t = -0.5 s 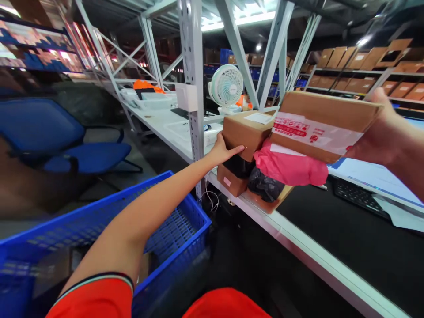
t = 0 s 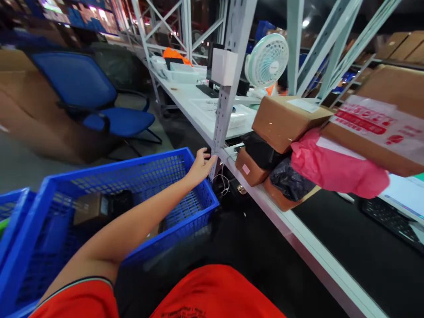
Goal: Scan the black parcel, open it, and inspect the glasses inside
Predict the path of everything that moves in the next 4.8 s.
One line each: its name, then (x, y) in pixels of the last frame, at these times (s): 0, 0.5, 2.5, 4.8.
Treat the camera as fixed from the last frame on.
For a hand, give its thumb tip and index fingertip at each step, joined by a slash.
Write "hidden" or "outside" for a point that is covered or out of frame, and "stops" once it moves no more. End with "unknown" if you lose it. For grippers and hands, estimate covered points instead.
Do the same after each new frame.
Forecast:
glossy taped cardboard box: (91, 210) (91, 210) hidden (200, 181)
left hand: (216, 156)/(207, 148) (178, 242)/(171, 234) (62, 226)/(76, 233) unknown

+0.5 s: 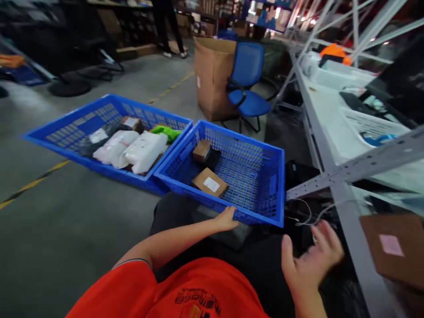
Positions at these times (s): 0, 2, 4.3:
glossy taped cardboard box: (202, 150) hidden (347, 213)
left hand: (240, 222)/(237, 211) (196, 150)/(195, 158) unknown

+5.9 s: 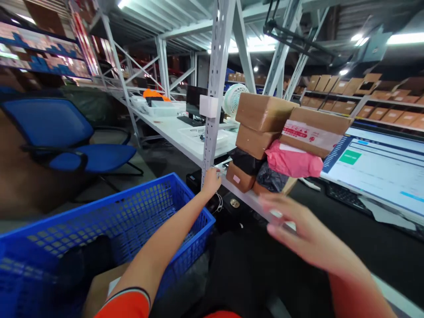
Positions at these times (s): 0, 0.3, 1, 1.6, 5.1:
black smartphone: hidden hidden (219, 161) (216, 205) hidden

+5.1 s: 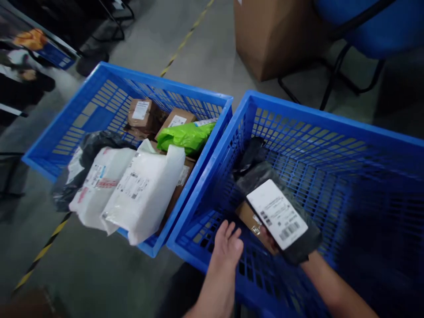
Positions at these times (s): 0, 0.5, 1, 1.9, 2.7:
left hand: (234, 240)/(226, 221) (192, 237)/(186, 219) (188, 234)/(182, 223) unknown

